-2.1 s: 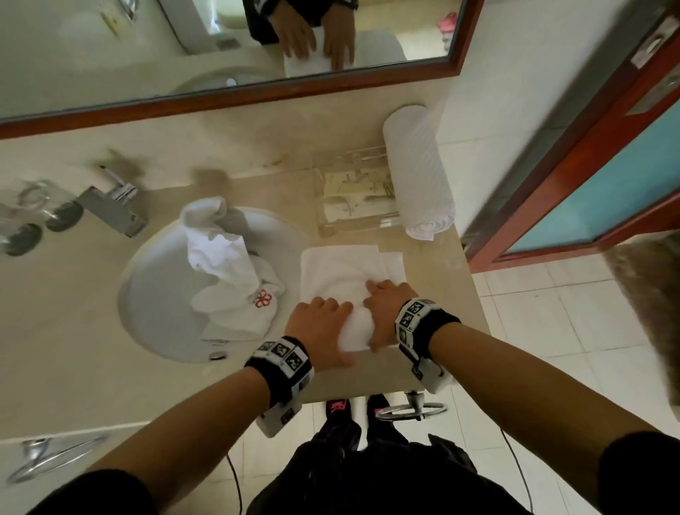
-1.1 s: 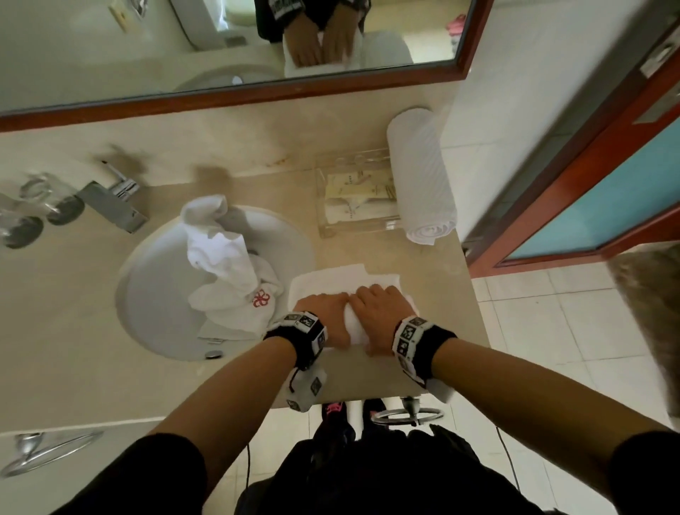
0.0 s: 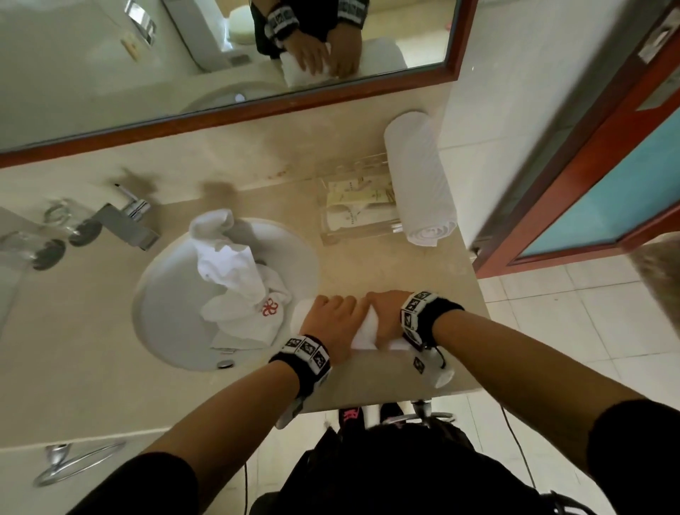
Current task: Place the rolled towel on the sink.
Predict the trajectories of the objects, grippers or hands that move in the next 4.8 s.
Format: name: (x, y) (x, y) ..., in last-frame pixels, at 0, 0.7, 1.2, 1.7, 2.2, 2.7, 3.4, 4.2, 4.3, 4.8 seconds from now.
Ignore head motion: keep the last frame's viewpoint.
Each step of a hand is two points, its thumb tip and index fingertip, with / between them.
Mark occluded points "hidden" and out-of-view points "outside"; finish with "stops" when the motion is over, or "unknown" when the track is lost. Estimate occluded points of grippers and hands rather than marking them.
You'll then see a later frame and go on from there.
white towel with purple flower logo: (361, 324) (353, 310) (347, 285) (340, 245) (356, 224) (354, 173) (379, 184) stops
left hand: (356, 341)/(361, 299) (353, 328)/(332, 271) (342, 290)/(345, 291) (339, 223)/(349, 233) (348, 186)/(361, 196) (369, 161)/(356, 168) (391, 170)/(356, 178) (387, 162)/(354, 140) stops
right hand: (379, 350)/(374, 318) (375, 337)/(373, 294) (367, 332)/(376, 288) (348, 295)/(367, 251) (351, 268)/(353, 247) (340, 201)/(361, 202) (402, 184)/(435, 138) (407, 164)/(429, 136) stops

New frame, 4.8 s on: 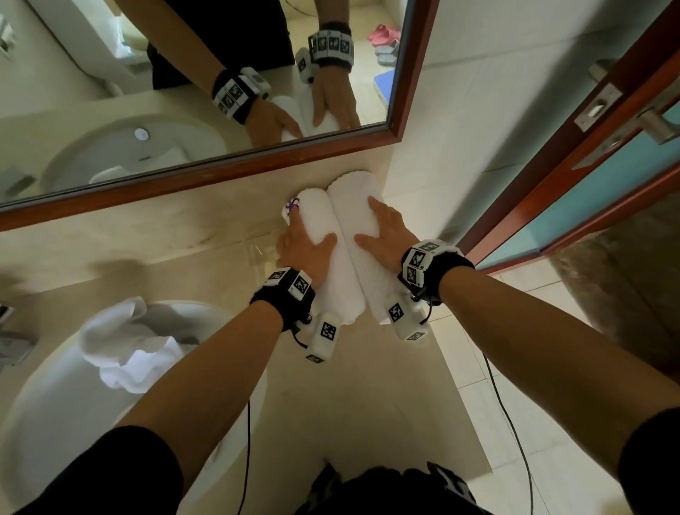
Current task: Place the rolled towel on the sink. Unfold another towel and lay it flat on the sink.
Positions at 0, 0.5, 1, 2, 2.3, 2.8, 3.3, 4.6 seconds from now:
white towel with purple flower logo: (326, 255) (324, 257) (325, 255) (323, 276) stops
white towel with red flower logo: (136, 356) (136, 356) (136, 356) (136, 356) (136, 356) (136, 356) (151, 393) (200, 414)
left hand: (330, 232)/(290, 206) (333, 238)/(301, 211) (335, 237)/(301, 209) (263, 374)/(270, 375) (196, 454)/(202, 435) (89, 442)/(88, 423) (58, 412)/(54, 397) (170, 483)/(179, 442)
right hand: (355, 234)/(371, 198) (353, 235)/(370, 198) (352, 235)/(371, 198) (270, 365)/(276, 354) (213, 421)/(231, 405) (127, 408)/(139, 407) (84, 396)/(105, 382) (187, 468)/(187, 424)

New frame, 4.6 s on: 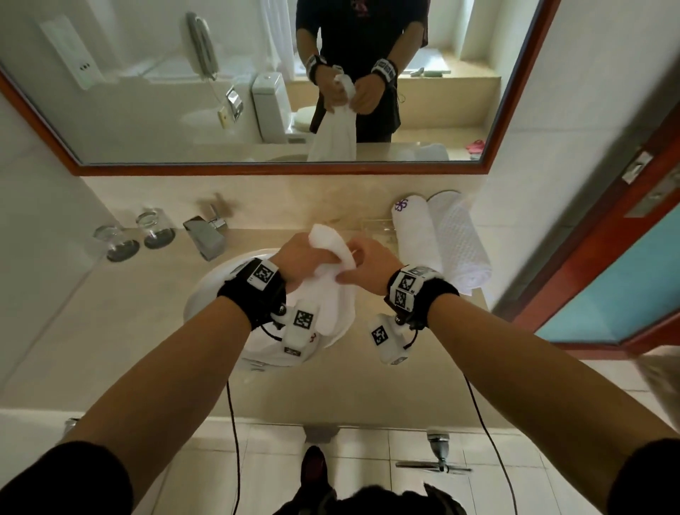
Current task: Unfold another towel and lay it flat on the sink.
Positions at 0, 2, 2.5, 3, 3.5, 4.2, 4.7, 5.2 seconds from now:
white towel with red flower logo: (324, 292) (283, 147) (268, 236) (298, 253) (313, 267) (311, 43) (337, 192) (352, 279)
left hand: (342, 259)/(342, 256) (117, 71)/(116, 68) (115, 155)/(125, 164) (206, 178)/(196, 204) (263, 186)/(259, 199) outside (238, 125)/(240, 128) (257, 324)/(253, 323)
right hand: (336, 279)/(341, 260) (384, 63)/(384, 50) (371, 158)/(363, 155) (388, 164)/(388, 183) (377, 197)/(377, 216) outside (436, 152)/(439, 149) (434, 313)/(439, 307)

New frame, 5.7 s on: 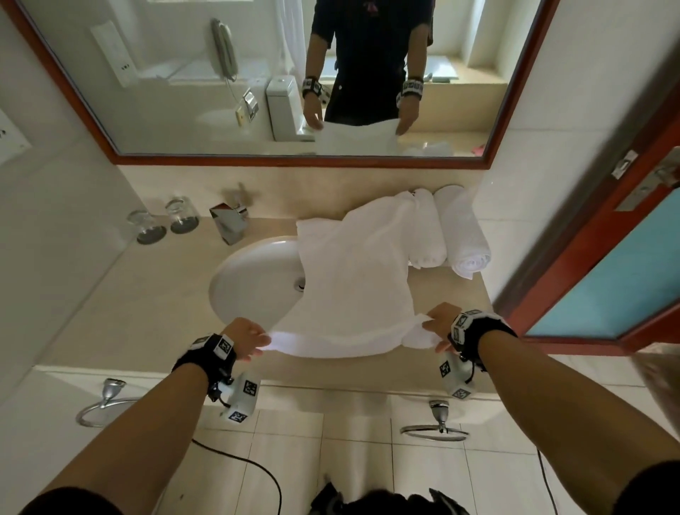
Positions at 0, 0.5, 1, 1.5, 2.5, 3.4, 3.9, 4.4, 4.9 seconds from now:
white towel with red flower logo: (353, 278) (341, 223) (348, 291) (345, 305) (367, 304) (368, 311) (362, 289) (350, 295) (349, 297)
left hand: (264, 341)/(266, 345) (229, 188)/(237, 187) (250, 350)/(249, 355) (242, 358)/(245, 356) (380, 345)/(388, 350) (317, 300)/(320, 299) (302, 277)/(300, 283) (294, 261)/(285, 259) (300, 238)/(294, 218)
right hand: (422, 327)/(426, 327) (442, 186)/(447, 170) (419, 339)/(433, 345) (419, 358)/(429, 361) (373, 359)/(381, 355) (387, 295)/(395, 298) (326, 301)/(334, 299) (322, 258)/(328, 261) (338, 244)/(342, 243)

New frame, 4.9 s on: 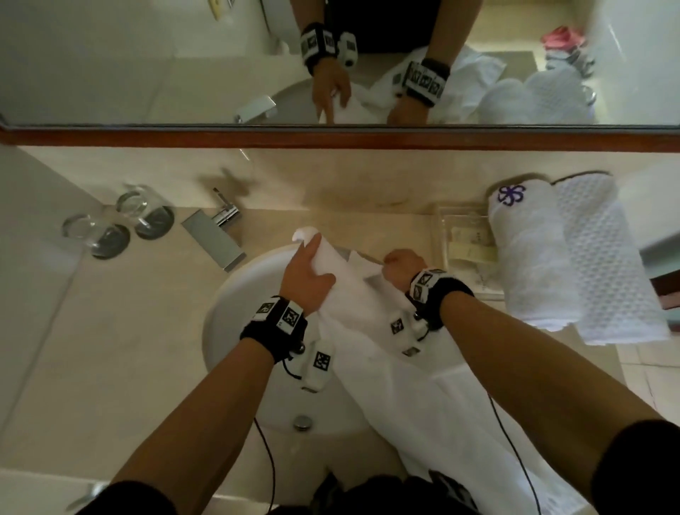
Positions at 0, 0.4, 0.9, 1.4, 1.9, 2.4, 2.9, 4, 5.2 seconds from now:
white towel with red flower logo: (409, 372) (445, 376) (486, 417) (497, 426) (505, 425) (485, 361) (453, 354) (475, 374) (430, 352)
left hand: (329, 275)/(318, 234) (382, 283)/(378, 230) (442, 310)/(454, 246) (452, 315)/(477, 256) (495, 319)/(498, 254) (454, 218)/(455, 230) (415, 225)/(405, 227) (429, 213)/(418, 214) (403, 207)/(352, 211)
right hand: (387, 270)/(389, 260) (435, 235)/(429, 239) (486, 271)/(481, 265) (493, 302)/(480, 288) (483, 238)/(467, 248) (529, 193)/(502, 196) (498, 269)/(500, 285) (551, 506)/outside (466, 370)/(458, 343)

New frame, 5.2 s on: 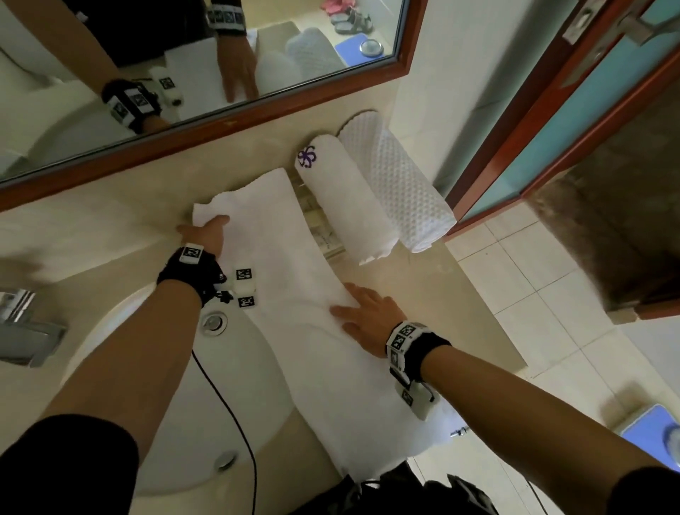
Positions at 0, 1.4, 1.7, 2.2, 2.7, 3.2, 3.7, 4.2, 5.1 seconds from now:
white towel with red flower logo: (313, 324) (344, 363) (345, 386) (342, 411) (335, 404) (336, 419) (331, 432) (325, 430) (320, 429)
left hand: (225, 206)/(183, 231) (374, 489)/(367, 479) outside/(352, 498) outside/(337, 508) (369, 505)/(331, 514) outside outside outside outside
right hand: (345, 323)/(330, 304) (462, 448)/(459, 433) (411, 495)/(408, 471) (391, 485)/(381, 479) outside/(366, 494) outside/(376, 502) outside outside (389, 492)/(387, 489)

